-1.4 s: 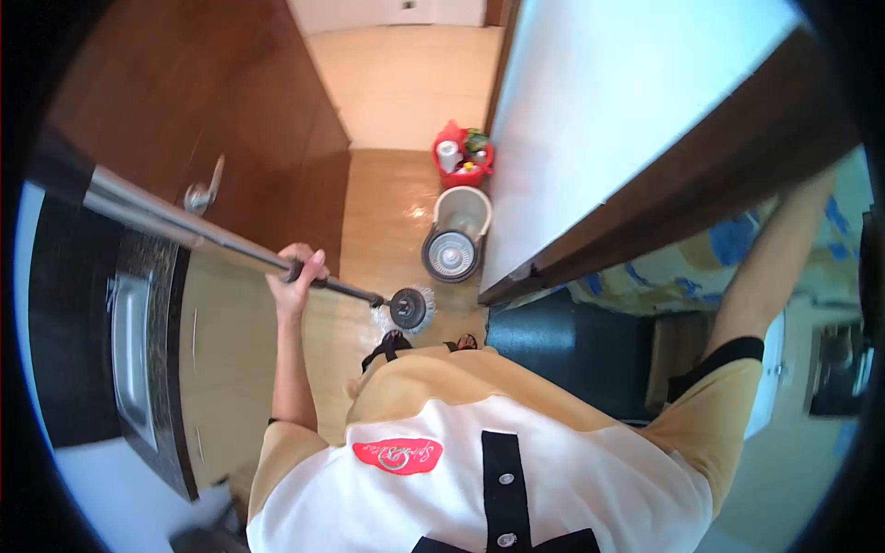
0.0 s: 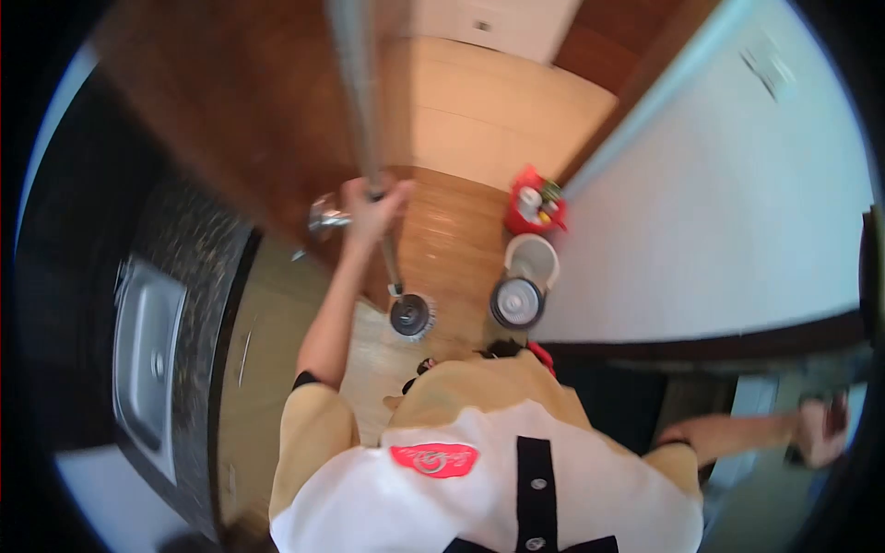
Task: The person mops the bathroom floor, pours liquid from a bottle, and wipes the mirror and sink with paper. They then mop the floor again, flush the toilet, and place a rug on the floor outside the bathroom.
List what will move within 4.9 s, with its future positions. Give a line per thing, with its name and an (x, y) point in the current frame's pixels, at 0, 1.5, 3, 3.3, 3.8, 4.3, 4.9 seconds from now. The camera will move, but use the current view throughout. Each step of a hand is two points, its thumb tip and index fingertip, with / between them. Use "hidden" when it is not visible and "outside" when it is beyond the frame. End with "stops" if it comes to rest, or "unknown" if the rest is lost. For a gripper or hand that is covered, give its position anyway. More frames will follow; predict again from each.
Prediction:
spin mop with metal pole: (386, 249) (538, 114) (570, 107) (592, 58) outside outside outside
red bucket of cleaning supplies: (534, 207) (540, 177) (569, 89) stops
white spin mop bucket: (524, 282) (524, 282) (589, 251) (611, 206) (594, 124) (609, 106) (598, 60)
left hand: (409, 183)/(396, 192) (534, 66)/(532, 67) (559, 42)/(552, 42) outside outside outside outside

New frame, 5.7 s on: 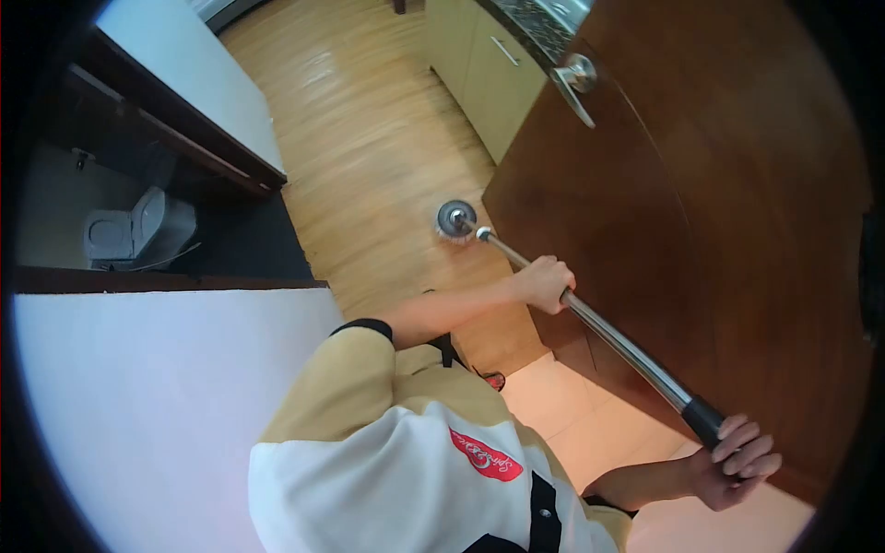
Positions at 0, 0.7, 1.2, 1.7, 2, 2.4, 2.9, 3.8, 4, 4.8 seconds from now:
spin mop with metal pole: (523, 263) (475, 145) (384, 165) (482, 158) (512, 167) (501, 215) (536, 264) (605, 407) (577, 446) (624, 501)
left hand: (562, 299)/(562, 293) (503, 179)/(510, 170) (412, 196)/(411, 178) (496, 192)/(496, 173) (520, 193)/(524, 185) (510, 231)/(503, 221) (522, 266)/(520, 259) (591, 381)/(588, 372) (579, 411)/(574, 400) (603, 463)/(601, 457)
right hand: (761, 476)/(746, 465) (596, 192)/(584, 208) (504, 158)/(503, 177) (613, 170)/(615, 189) (618, 196)/(620, 208) (681, 204)/(673, 229) (696, 277)/(693, 298) (698, 496)/(694, 501) (687, 533)/(682, 532) (692, 548)/(687, 546)

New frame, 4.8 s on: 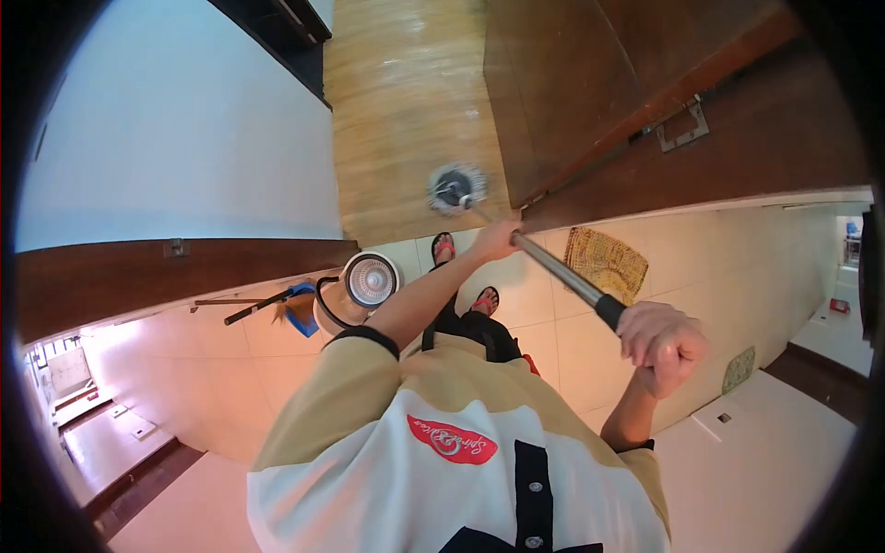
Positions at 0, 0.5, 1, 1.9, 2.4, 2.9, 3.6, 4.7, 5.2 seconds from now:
spin mop with metal pole: (514, 236) (512, 275) (497, 140) (474, 179) (375, 336) (270, 361) (201, 374) (291, 348) (311, 360)
left hand: (516, 248)/(515, 237) (505, 275)/(508, 270) (512, 184)/(517, 166) (488, 254)/(466, 239) (443, 285)/(425, 269) unknown
right hand: (665, 342)/(649, 358) (652, 381)/(649, 392) (567, 239)/(562, 256) (467, 128)/(480, 134) (139, 462)/(165, 411) unknown

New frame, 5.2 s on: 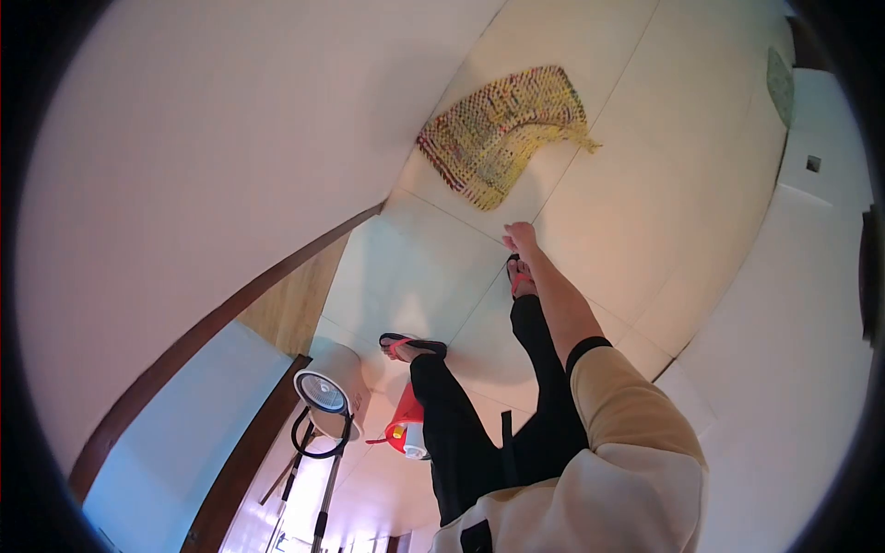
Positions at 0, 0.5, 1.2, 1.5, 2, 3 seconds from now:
spin mop with metal pole: (314, 523) (332, 519) (315, 524) (302, 546) (274, 546) (253, 526)
yellow woven rug: (501, 130) (503, 123) (672, 254) (629, 325) (344, 351) (88, 298)

